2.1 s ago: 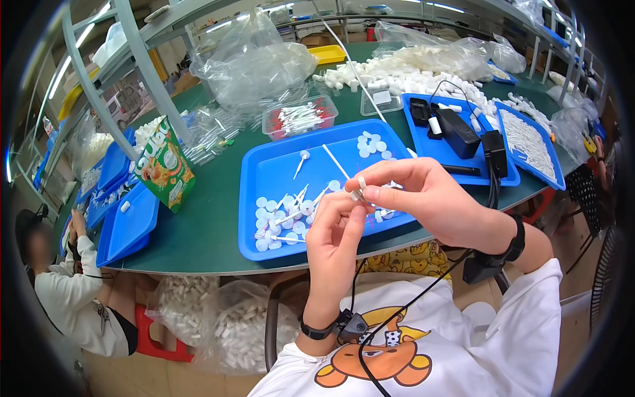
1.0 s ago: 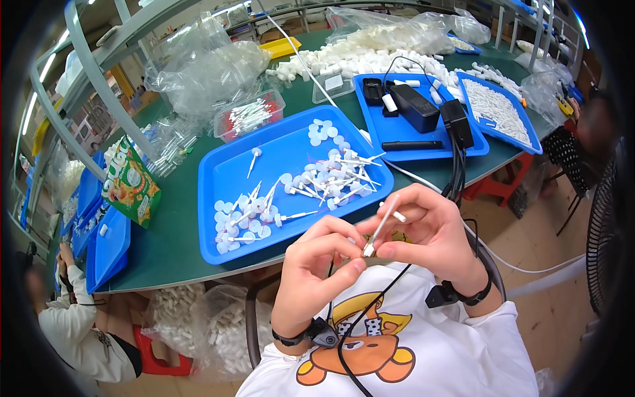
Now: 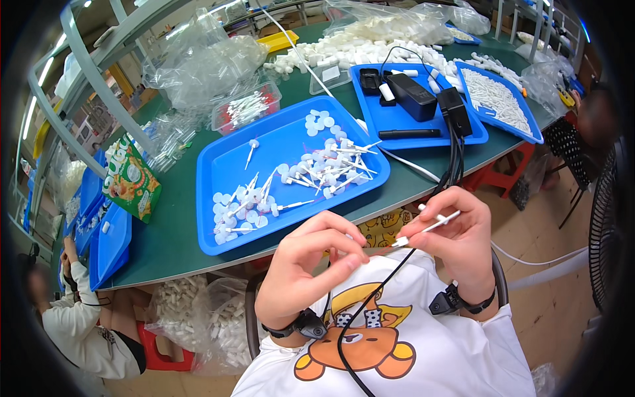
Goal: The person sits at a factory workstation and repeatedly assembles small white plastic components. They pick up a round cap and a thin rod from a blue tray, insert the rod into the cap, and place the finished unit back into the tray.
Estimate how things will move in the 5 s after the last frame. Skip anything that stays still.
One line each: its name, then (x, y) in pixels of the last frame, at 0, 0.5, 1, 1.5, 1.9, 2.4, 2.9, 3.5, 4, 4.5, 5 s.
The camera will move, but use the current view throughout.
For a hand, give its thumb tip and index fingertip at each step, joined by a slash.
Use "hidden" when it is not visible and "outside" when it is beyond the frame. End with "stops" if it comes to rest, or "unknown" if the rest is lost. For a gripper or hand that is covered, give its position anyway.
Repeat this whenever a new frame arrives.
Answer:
white rod with red wires: (425, 230) (451, 256) (434, 266) (411, 264) (414, 261) (416, 248) (406, 234) (366, 237) (363, 238) (376, 247) (390, 255)
round translucent cap: hidden (356, 246) (365, 253) (370, 257) (375, 258) (380, 255) (373, 240) (327, 235) (324, 238) (346, 245) (362, 255)
thin white plastic sleeve: (442, 219) (472, 240) (452, 250) (434, 248) (437, 249) (431, 234) (420, 217) (428, 213) (410, 237) (403, 247) (413, 255)
left hand: (356, 262)/(364, 255) (353, 265)/(351, 228) (364, 276)/(360, 241) (372, 279)/(367, 242) (378, 274)/(372, 246) (384, 264)/(381, 242) (378, 252)/(371, 224) (338, 250)/(314, 219) (332, 250)/(314, 228) (354, 259)/(342, 234) (372, 269)/(359, 241)
right hand: (409, 242)/(421, 214) (420, 268)/(458, 241) (406, 277)/(427, 254) (395, 274)/(405, 252) (400, 268)/(413, 249) (396, 254)/(415, 236) (390, 249)/(407, 216) (430, 227)/(428, 213) (410, 243)/(407, 229) (394, 252)/(397, 239) (393, 259)/(400, 248)

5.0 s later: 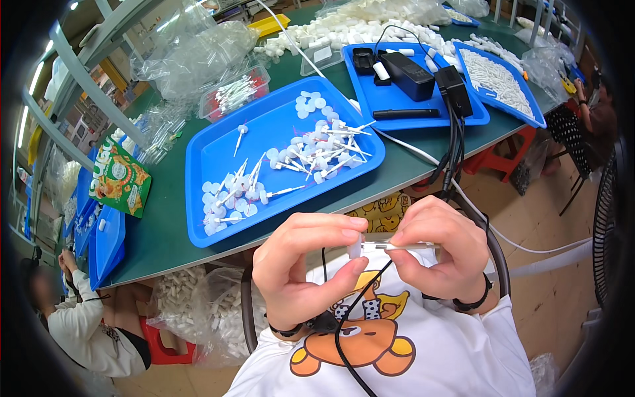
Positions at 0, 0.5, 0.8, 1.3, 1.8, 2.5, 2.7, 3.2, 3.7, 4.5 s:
white rod with red wires: (385, 246) (384, 248) (376, 247) (383, 247) (387, 256) (389, 253) (375, 250) (376, 247) (378, 238) (284, 180)
round translucent cap: (354, 246) (355, 249) (345, 250) (353, 251) (363, 257) (362, 255) (347, 250) (347, 249) (352, 243) (267, 190)
thin white plastic sleeve: (410, 246) (405, 247) (400, 245) (405, 245) (407, 259) (413, 253) (405, 249) (396, 248) (398, 235) hidden
left hand: (366, 261)/(349, 232) (366, 262)/(349, 237) (357, 263)/(338, 238) (367, 267)/(341, 228) (378, 277)/(348, 224) (374, 270)/(346, 224) (360, 263)/(329, 219) (362, 263)/(341, 232) (369, 271)/(323, 203) (276, 195)/(253, 169)
right hand: (389, 250)/(396, 239) (383, 250)/(393, 236) (392, 247)/(397, 230) (385, 253)/(389, 234) (381, 263)/(389, 249) (379, 258)/(393, 242) (386, 257)/(401, 240) (394, 249)/(404, 237) (399, 235)/(410, 223) (424, 209)/(428, 192)

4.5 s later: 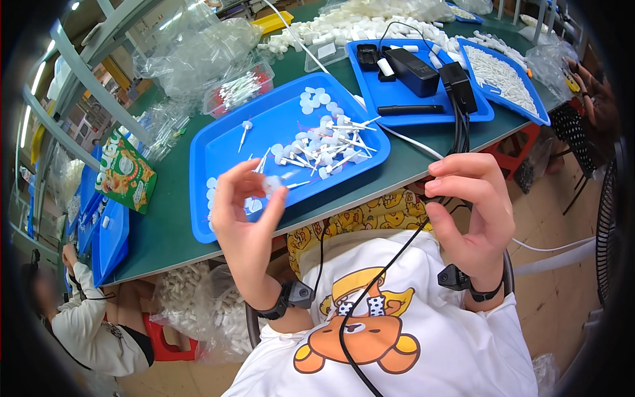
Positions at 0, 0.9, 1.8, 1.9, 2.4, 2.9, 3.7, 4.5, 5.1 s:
left hand: (280, 191)/(258, 164) (235, 195)/(244, 191) (259, 182)/(262, 179) (255, 183)/(255, 179) (264, 185)/(258, 176) (266, 181)/(259, 166) (270, 183)/(263, 180) (279, 182)/(272, 182) (281, 179)/(271, 177)
right hand: (429, 205)/(433, 187) (417, 209)/(414, 200) (411, 212)/(411, 204) (412, 211)/(412, 203) (409, 211)/(408, 203) (408, 211)/(408, 202) (403, 221)/(402, 210) (386, 232)/(385, 219) (239, 77)/(232, 78)

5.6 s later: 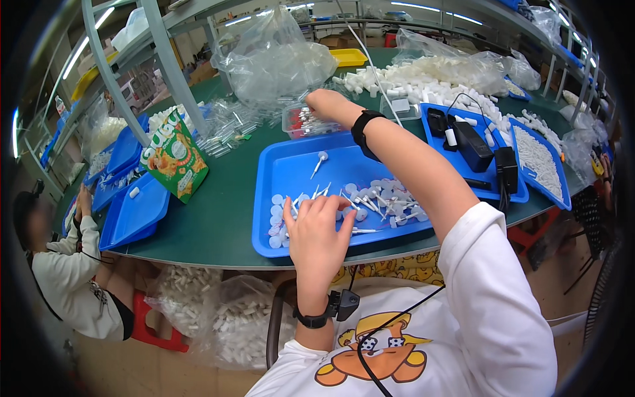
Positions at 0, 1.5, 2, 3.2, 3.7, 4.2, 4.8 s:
round translucent cap: hidden (391, 279) (402, 290) (411, 281) (424, 288) (431, 290) (432, 294)
white rod with red wires: hidden (464, 293) (450, 298) (447, 286) stops
left hand: (350, 213)/(342, 210) (385, 298)/(385, 264) (397, 311)/(404, 279) (408, 301)/(416, 270) (422, 306)/(431, 275) (429, 308)/(437, 276) (428, 307)/(437, 280)
right hand: (317, 108)/(313, 108) (476, 299)/(469, 285) (468, 299)/(460, 287) (471, 294)/(462, 279) (464, 300)/(459, 280) (452, 302)/(458, 284) (448, 298)/(459, 286)

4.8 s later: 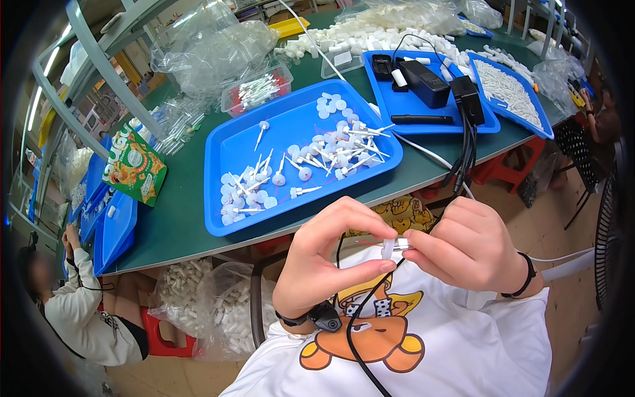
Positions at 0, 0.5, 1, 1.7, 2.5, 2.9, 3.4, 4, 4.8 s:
round translucent cap: (388, 249) (385, 253) (385, 254) (387, 259) (388, 265) (389, 251) (359, 227) (373, 247) (357, 255)
white rod with red wires: (404, 243) (399, 247) (398, 247) (398, 252) (398, 258) (397, 248) (388, 223) (387, 249) (395, 242)
left hand: (387, 266)/(389, 233) (385, 267)/(383, 244) (388, 266)/(383, 244) (391, 272)/(386, 251) (391, 276)/(389, 252) (393, 261)/(393, 238) (364, 242)/(355, 218) (376, 260)/(370, 239) (372, 271)/(360, 235)
right hand: (411, 252)/(419, 236) (409, 257)/(413, 241) (411, 258)/(412, 241) (416, 263)/(412, 246) (416, 268)/(416, 253) (413, 255)/(414, 242) (486, 125)/(485, 113) (499, 101)/(497, 98) (442, 243)/(444, 225)

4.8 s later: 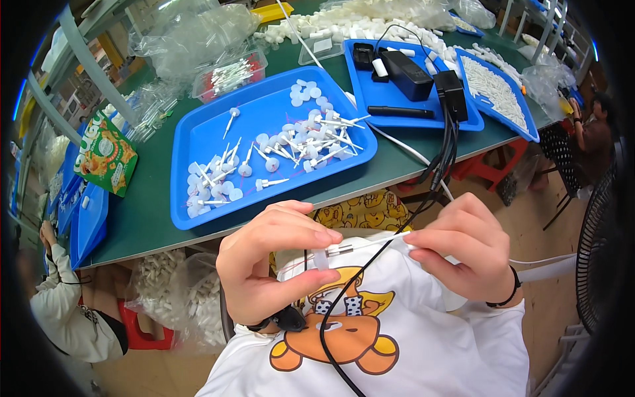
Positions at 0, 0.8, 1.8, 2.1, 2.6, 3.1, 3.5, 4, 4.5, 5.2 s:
round translucent cap: (320, 258) (328, 267) (364, 278) (364, 279) (360, 281) (355, 287) (339, 251) (357, 257) (338, 232) hidden
white rod with red wires: (362, 245) (366, 254) (387, 263) (386, 266) (383, 266) (376, 272) (360, 247) (375, 256) (355, 226) hidden
thin white plastic sleeve: (405, 235) (407, 243) (404, 261) (402, 265) (404, 261) (394, 267) (377, 243) (393, 260) (365, 224) hidden
left hand: (337, 274)/(322, 238) (342, 284)/(339, 248) (364, 290)/(365, 268) (361, 288)/(367, 267) (356, 288)/(361, 267) (352, 296)/(360, 275) (347, 270)/(340, 227) (360, 277)/(351, 230) (339, 241)/(336, 218) (196, 185)/(196, 176)
right hand: (414, 246)/(417, 229) (415, 246)/(418, 231) (395, 266)/(399, 250) (390, 271)/(398, 257) (393, 273)/(398, 246) (394, 268)/(392, 255) (383, 256)/(382, 223) (377, 262)/(383, 249) (377, 250)/(378, 224) (256, 119)/(257, 116)

